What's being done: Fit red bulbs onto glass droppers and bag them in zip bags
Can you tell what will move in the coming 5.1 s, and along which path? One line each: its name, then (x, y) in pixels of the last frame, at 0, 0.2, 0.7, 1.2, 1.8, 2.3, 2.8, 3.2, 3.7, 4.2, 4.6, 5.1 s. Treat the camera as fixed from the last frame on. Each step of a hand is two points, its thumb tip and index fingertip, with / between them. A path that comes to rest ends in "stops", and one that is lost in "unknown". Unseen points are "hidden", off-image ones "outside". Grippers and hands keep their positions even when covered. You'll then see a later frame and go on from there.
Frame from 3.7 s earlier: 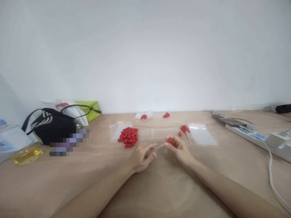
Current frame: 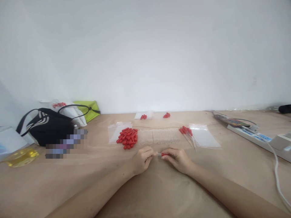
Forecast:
red rubber bulb: (164, 154) (165, 154) (165, 152) (164, 136) (183, 128) hidden hidden hidden hidden hidden hidden hidden
glass dropper tube: (158, 154) (158, 154) (158, 152) (162, 148) hidden hidden hidden hidden hidden hidden hidden hidden
red rubber bulb: hidden hidden hidden hidden hidden hidden hidden hidden hidden hidden (124, 131) (151, 154)
left hand: (154, 155)/(156, 160) (155, 155)/(157, 159) (154, 153)/(157, 154) (157, 159)/(158, 156) (156, 158)/(158, 157) (155, 158)/(158, 158) (155, 158)/(157, 158) (156, 159)/(158, 158) (154, 156)/(155, 156) (132, 135)/(129, 135) (132, 129)/(129, 131) (150, 156)/(156, 156)
right hand: (164, 156)/(161, 158) (163, 156)/(161, 157) (163, 155)/(162, 155) (164, 139)/(162, 139) (183, 129)/(186, 128) (193, 135)/(196, 136) (191, 137)/(196, 141) (188, 132)/(192, 135) (179, 134)/(181, 137) (179, 134)/(180, 135) (179, 132)/(180, 136) (174, 151)/(168, 151)

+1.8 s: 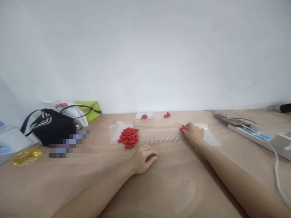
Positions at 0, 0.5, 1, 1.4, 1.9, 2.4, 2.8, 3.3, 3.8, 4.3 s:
red rubber bulb: hidden hidden hidden hidden hidden hidden (125, 131) (152, 153) (155, 149) (155, 151)
stack of clear zip bags: (209, 137) (205, 132) (207, 133) (208, 137) stops
left hand: (156, 157)/(158, 156) (156, 157)/(159, 157) (156, 157)/(158, 157) (157, 158)/(159, 157) (154, 155)/(156, 155) (133, 134)/(130, 134) (133, 129)/(130, 131) (151, 155)/(156, 155) (155, 150)/(157, 151) (156, 153)/(159, 154)
right hand: (184, 128)/(186, 128) (193, 134)/(197, 135) (192, 137)/(196, 140) (188, 131)/(192, 135) (180, 134)/(181, 136) (179, 133)/(180, 134) (179, 131)/(180, 136) (175, 150)/(169, 150) (171, 151)/(167, 152) (169, 154)/(166, 157)

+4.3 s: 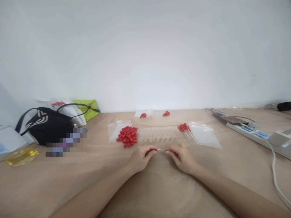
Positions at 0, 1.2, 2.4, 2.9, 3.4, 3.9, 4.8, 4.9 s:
red rubber bulb: (154, 150) (152, 151) (182, 127) hidden hidden hidden hidden hidden
red rubber bulb: hidden hidden hidden hidden (146, 143) (153, 150) (152, 151) (152, 152)
glass dropper tube: hidden hidden hidden hidden (169, 139) (163, 149) (161, 152) (161, 153)
left hand: (155, 151)/(157, 153) (153, 153)/(156, 153) (149, 154)/(151, 152) (132, 139)/(134, 140) (142, 144)/(144, 146) (153, 152)/(155, 153) (154, 152)/(156, 155) (155, 154)/(156, 157)
right hand: (168, 152)/(165, 156) (163, 155)/(161, 158) (184, 131)/(184, 134) (179, 134)/(178, 134) (175, 142)/(172, 144) (168, 151)/(165, 153) (166, 155)/(164, 157) (166, 155)/(163, 157)

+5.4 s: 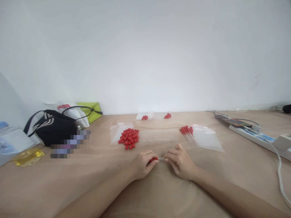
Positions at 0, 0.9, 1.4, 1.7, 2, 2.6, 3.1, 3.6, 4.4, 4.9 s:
red rubber bulb: (154, 159) (181, 124) hidden hidden hidden hidden hidden hidden hidden hidden
glass dropper tube: (162, 159) (187, 132) hidden hidden hidden hidden hidden hidden hidden hidden
red rubber bulb: hidden hidden hidden hidden hidden (131, 133) (156, 157) (154, 152) (154, 157) (153, 160)
glass dropper tube: hidden hidden hidden hidden hidden hidden (167, 149) (164, 153) (163, 157) (162, 159)
left hand: (157, 161)/(158, 163) (150, 158)/(153, 155) (150, 158)/(154, 156) (151, 158)/(153, 156) (135, 142)/(134, 143) (136, 133)/(134, 139) (158, 159)/(161, 156) (155, 153)/(157, 154) (157, 159)/(158, 161) (157, 161)/(158, 164)
right hand: (167, 158)/(165, 162) (186, 133)/(185, 137) (193, 134)/(193, 136) (186, 136)/(185, 137) (179, 136)/(179, 136) (177, 133)/(178, 136) (173, 153)/(168, 153) (170, 156)/(167, 159) (168, 158)/(165, 159) (165, 159)/(164, 163)

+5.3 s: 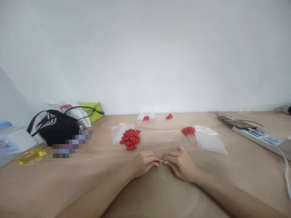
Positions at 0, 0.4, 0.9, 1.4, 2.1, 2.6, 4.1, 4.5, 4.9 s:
red rubber bulb: (157, 162) (167, 140) (181, 130) stops
glass dropper tube: (163, 161) (177, 146) hidden hidden (183, 139) stops
red rubber bulb: hidden hidden hidden hidden (137, 136) (155, 145) (157, 158) (158, 161) (158, 162)
glass dropper tube: hidden hidden hidden hidden (174, 144) (170, 149) (165, 159) (164, 161) (165, 163)
left hand: (159, 164)/(161, 166) (155, 160)/(158, 148) (154, 161)/(157, 159) (135, 142)/(133, 143) (139, 140)/(139, 138) (155, 149)/(155, 147) (159, 160)/(160, 163) (162, 165)/(162, 165) (162, 167)/(163, 165)
right hand: (167, 161)/(165, 164) (179, 146)/(179, 150) (184, 135)/(184, 137) (179, 137)/(179, 138) (178, 151)/(180, 154) (177, 153)/(171, 153) (170, 159)/(167, 163) (168, 161)/(166, 166) (168, 164)/(168, 167)

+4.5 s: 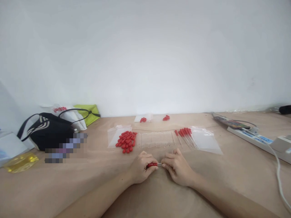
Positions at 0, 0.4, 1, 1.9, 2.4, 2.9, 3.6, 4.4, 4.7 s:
red rubber bulb: (153, 165) (153, 165) (178, 129) (177, 131) stops
glass dropper tube: (161, 164) (161, 166) hidden hidden hidden (181, 140) stops
glass dropper tube: hidden hidden hidden hidden (169, 145) (164, 155) (161, 161) (161, 163) (160, 163)
left hand: (158, 168)/(159, 168) (159, 170)/(159, 168) (155, 165)/(157, 162) (133, 150)/(130, 149) (149, 161)/(151, 162) (154, 158)/(155, 159) (154, 160)/(157, 163) (155, 164)/(157, 165) (155, 165)/(158, 166)
right hand: (165, 163)/(163, 169) (164, 167)/(164, 170) (181, 133)/(182, 136) (177, 138)/(176, 138) (178, 151)/(170, 147) (170, 159)/(167, 162) (167, 162)/(164, 167) stops

